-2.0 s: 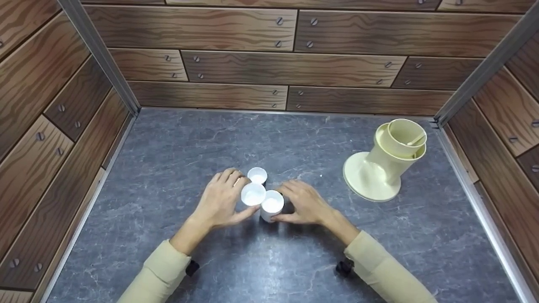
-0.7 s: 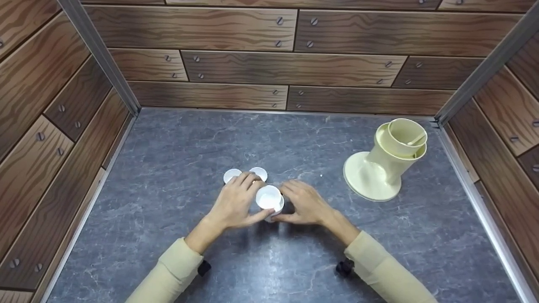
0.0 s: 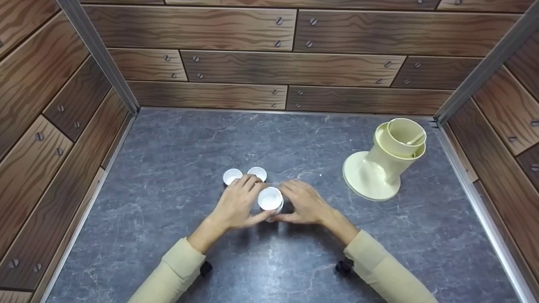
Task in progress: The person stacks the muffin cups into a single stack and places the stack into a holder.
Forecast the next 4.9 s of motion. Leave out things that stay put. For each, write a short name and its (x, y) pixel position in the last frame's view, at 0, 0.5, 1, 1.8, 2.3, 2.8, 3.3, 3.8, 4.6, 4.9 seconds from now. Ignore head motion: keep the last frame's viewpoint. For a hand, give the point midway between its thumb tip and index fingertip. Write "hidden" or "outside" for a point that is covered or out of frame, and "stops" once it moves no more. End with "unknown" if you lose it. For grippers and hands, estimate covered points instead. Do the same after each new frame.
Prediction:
left hand: (280, 201) (280, 202) (281, 203) (280, 202) (278, 201) (269, 198) (255, 192) (246, 185) (239, 182) (241, 181)

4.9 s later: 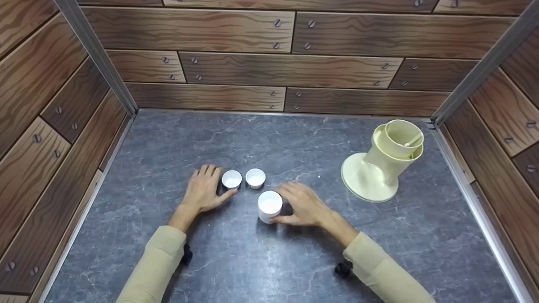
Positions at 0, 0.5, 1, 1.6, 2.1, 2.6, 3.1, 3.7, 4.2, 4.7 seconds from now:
white muffin cup: (232, 180) (231, 180) (232, 180) (232, 180) (231, 181) (236, 183) (243, 185) (247, 184) (256, 192) (264, 196)
left hand: (239, 183) (240, 183) (240, 183) (241, 183) (240, 184) (245, 186) (252, 189) (256, 188) (266, 195) (273, 200)

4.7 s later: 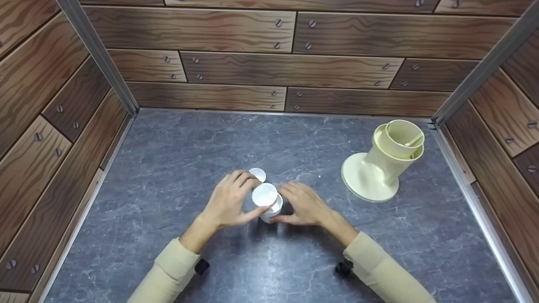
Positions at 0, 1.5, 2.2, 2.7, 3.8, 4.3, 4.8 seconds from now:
left hand: (273, 199) (279, 203) (279, 203) (279, 204) (263, 189) (260, 182) (257, 178)

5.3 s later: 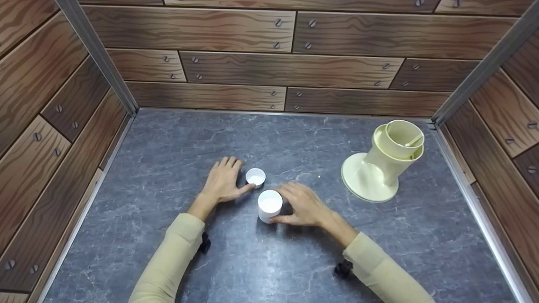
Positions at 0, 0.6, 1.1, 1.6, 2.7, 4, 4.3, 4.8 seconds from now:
white muffin cup: (255, 178) (255, 178) (255, 178) (255, 178) (251, 182) (255, 184) (259, 187) (265, 192)
left hand: (259, 178) (263, 180) (264, 181) (263, 182) (261, 184) (264, 187) (269, 190) (275, 195)

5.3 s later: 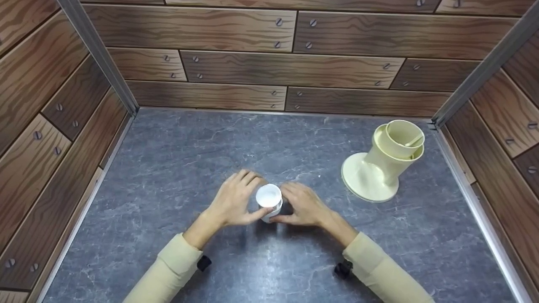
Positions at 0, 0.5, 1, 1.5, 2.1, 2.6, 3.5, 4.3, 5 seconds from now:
stack of white muffin cups: (270, 215) (270, 216) (271, 216) (270, 215) (270, 215) (271, 215) (284, 211) (309, 207) (330, 198)
white muffin cup: (269, 197) (270, 200) (270, 201) (270, 201) (269, 201) (271, 202) (284, 197) (310, 193) (332, 184)
left hand: (278, 199) (278, 202) (279, 204) (278, 204) (278, 204) (279, 204) (290, 199) (314, 196) (333, 187)
right hand: (280, 209) (279, 208) (280, 210) (280, 213) (279, 211) (280, 212) (294, 208) (315, 206) (337, 198)

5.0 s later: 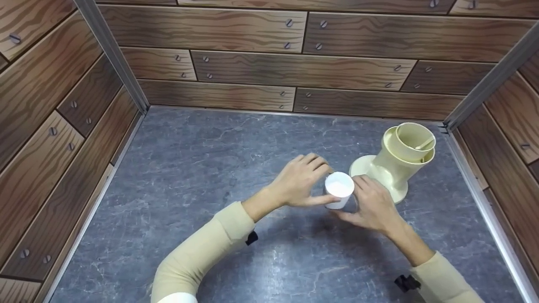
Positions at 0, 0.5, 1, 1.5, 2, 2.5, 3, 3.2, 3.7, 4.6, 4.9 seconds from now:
stack of white muffin cups: (337, 200) (353, 189) (371, 176) (386, 167) (404, 151) (418, 142) stops
white muffin cup: (339, 186) (357, 173) (377, 160) (392, 149) (410, 134) (425, 123) (429, 119) (428, 120) (428, 122) stops
left hand: (340, 189) (356, 178) (374, 165) (388, 156) (406, 141) (421, 133) (424, 127) (423, 128) (423, 130) (419, 132) (417, 133)
right hand: (345, 200) (359, 188) (379, 175) (394, 166) (411, 149) (425, 142) (429, 138) (429, 139) (426, 141) stops

